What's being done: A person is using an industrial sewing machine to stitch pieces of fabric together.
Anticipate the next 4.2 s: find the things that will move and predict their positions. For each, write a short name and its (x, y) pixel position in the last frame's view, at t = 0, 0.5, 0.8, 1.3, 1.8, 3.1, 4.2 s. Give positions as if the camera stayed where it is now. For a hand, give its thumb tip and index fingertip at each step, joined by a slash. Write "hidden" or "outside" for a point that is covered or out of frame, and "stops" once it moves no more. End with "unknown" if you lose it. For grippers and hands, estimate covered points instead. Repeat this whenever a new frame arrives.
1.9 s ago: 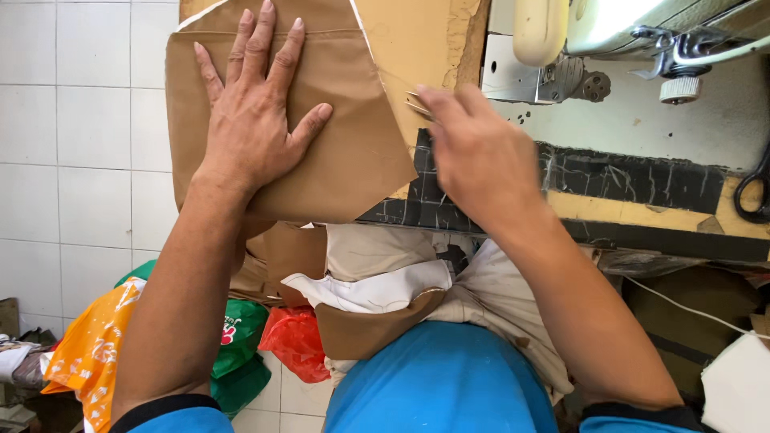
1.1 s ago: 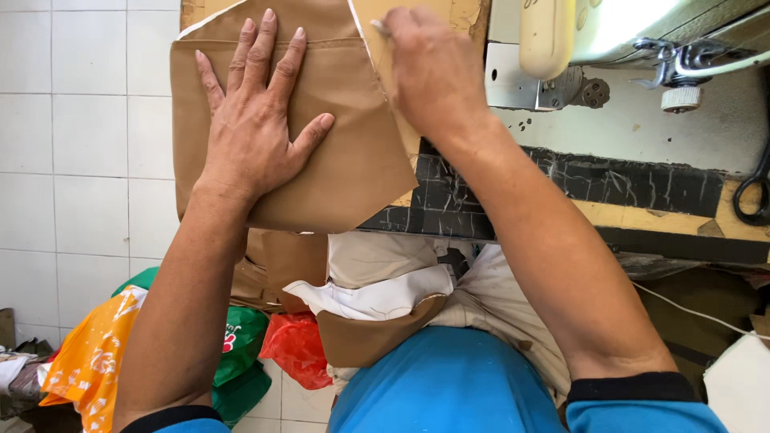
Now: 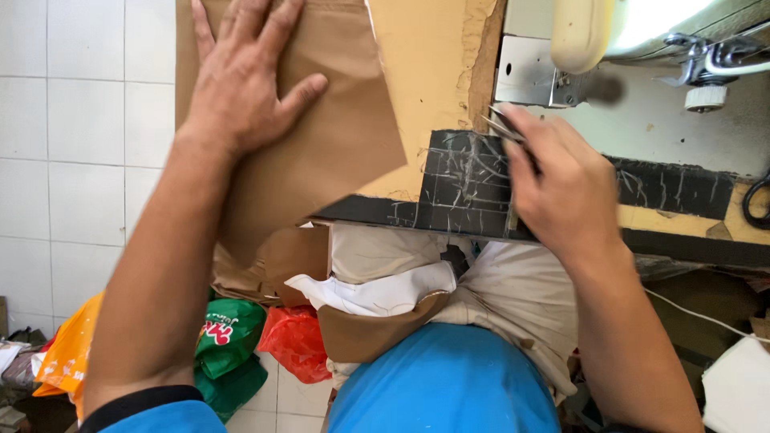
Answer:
brown fabric panel with pocket seam: (289, 78) (334, 103) (352, 108) (406, 98) (409, 94) (417, 89) (425, 89)
metal thread snips: (510, 130) (712, 144) (724, 148) (734, 163) stops
left hand: (327, 78)/outside (452, 147)/(467, 71) (444, 148)/(443, 84) (510, 198)/(538, 119) (518, 201)/(554, 117) (525, 200)/(543, 117) (531, 214)/(542, 154)
right hand: (514, 142)/(507, 105) (701, 154)/(724, 114) (707, 156)/(734, 113) (596, 139)/(601, 110) (560, 118)/(579, 102) (566, 144)/(580, 141) (559, 143)/(575, 151)

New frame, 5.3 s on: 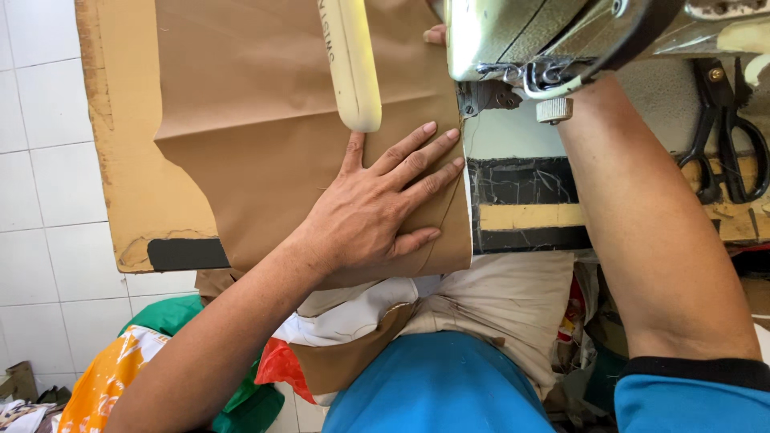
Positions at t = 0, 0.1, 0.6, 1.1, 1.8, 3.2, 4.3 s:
brown fabric panel with pocket seam: (313, 120) (312, 120) (319, 121) (318, 121) (319, 128) (321, 116) (319, 85)
left hand: (439, 232)/(463, 158) (439, 232)/(463, 158) (438, 228)/(462, 158) (439, 225)/(463, 154) (444, 231)/(470, 156) (450, 215)/(476, 139) (439, 212)/(454, 131)
right hand: (500, 56)/(491, 42) (497, 56)/(488, 44) (493, 97)/(486, 92) (507, 57)/(494, 63) (504, 128)/(500, 83) (496, 129)/(499, 83) (506, 144)/(466, 127)

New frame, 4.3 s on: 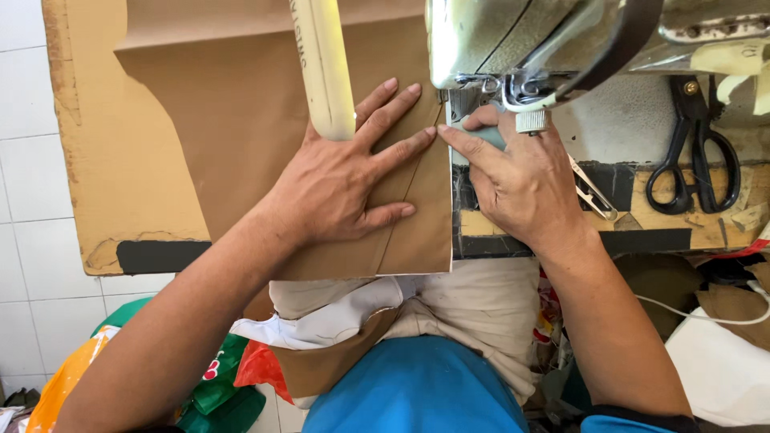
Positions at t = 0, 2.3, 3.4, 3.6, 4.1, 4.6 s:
brown fabric panel with pocket seam: (295, 78) (207, 194) (198, 210) stops
large black tailor scissors: (693, 130) (693, 130) (410, 322) (395, 312) (383, 305) (360, 276)
left hand: (416, 211)/(433, 130) (299, 209)/(254, 134) (304, 219)/(250, 135) stops
right hand: (483, 144)/(444, 126) (670, 191)/(686, 161) (466, 350)/(425, 281) (426, 349)/(404, 270) (416, 332)/(397, 268) (394, 318)/(380, 249)

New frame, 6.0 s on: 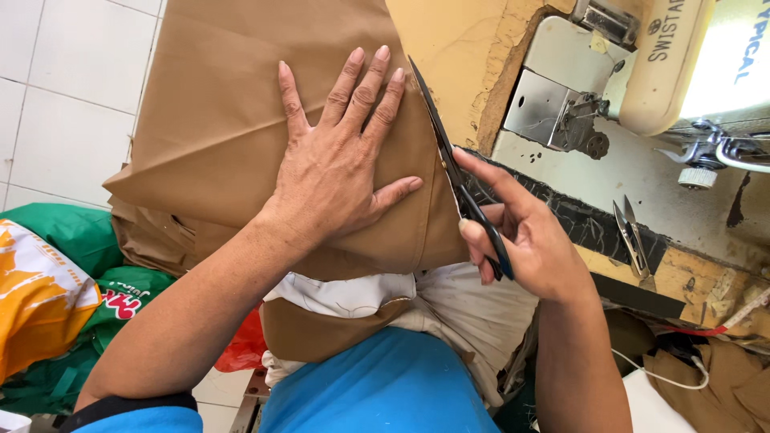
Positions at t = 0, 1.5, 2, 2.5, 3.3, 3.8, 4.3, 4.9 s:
brown fabric panel with pocket seam: (283, 126) (485, 186) (452, 182) (418, 178) (367, 176) (369, 170) (368, 186) (366, 211)
brown fabric panel with white pocket lining: (339, 312) (339, 312) (339, 312) (339, 312) (339, 312) (339, 312) (327, 310) (346, 336)
large black tailor scissors: (457, 180) outside stops
right hand: (467, 222)/(454, 153) (529, 246)/(529, 263) unknown

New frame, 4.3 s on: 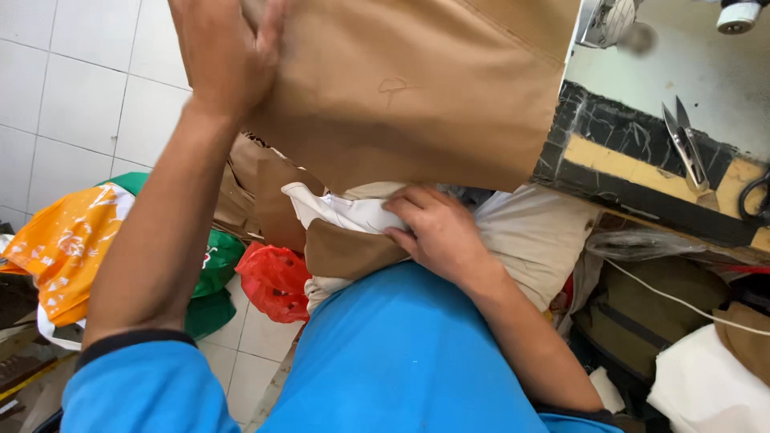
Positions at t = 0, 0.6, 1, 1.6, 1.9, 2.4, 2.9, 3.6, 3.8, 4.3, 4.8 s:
brown fabric panel with white pocket lining: (355, 231) (368, 247) (375, 244) (368, 168) (368, 170) (397, 286) (475, 240) (343, 111) (382, 61) (406, 43) (396, 76)
right hand: (387, 235)/(390, 213) (404, 254)/(403, 248) (425, 253)/(410, 216) (434, 189)/(437, 145) (413, 175)/(407, 129) (477, 281)/(433, 284) (668, 261)/(639, 274) (564, 94)/(553, 91) (551, 53)/(553, 23) (553, 83)/(547, 57) (544, 101)/(536, 70)

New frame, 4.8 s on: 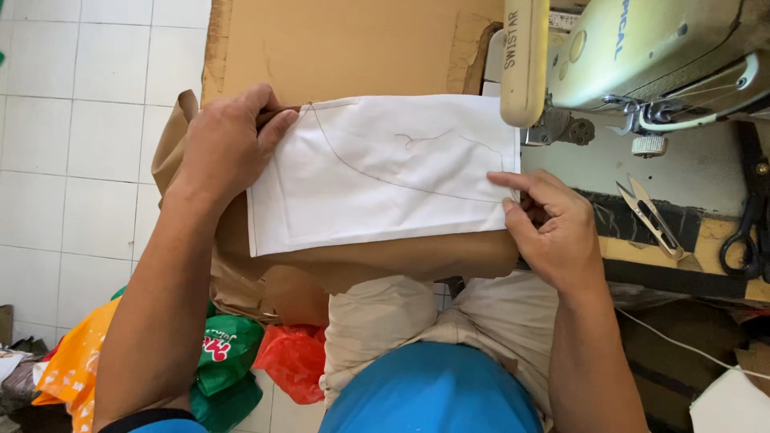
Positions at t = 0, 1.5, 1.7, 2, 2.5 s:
brown fabric panel with white pocket lining: (367, 198) (325, 204) (300, 168) (320, 175) (305, 198)
left hand: (292, 118)/(277, 120) (189, 240)/(189, 249) (200, 136)/(197, 156) (212, 175)/(211, 187) (191, 230)/(182, 258)

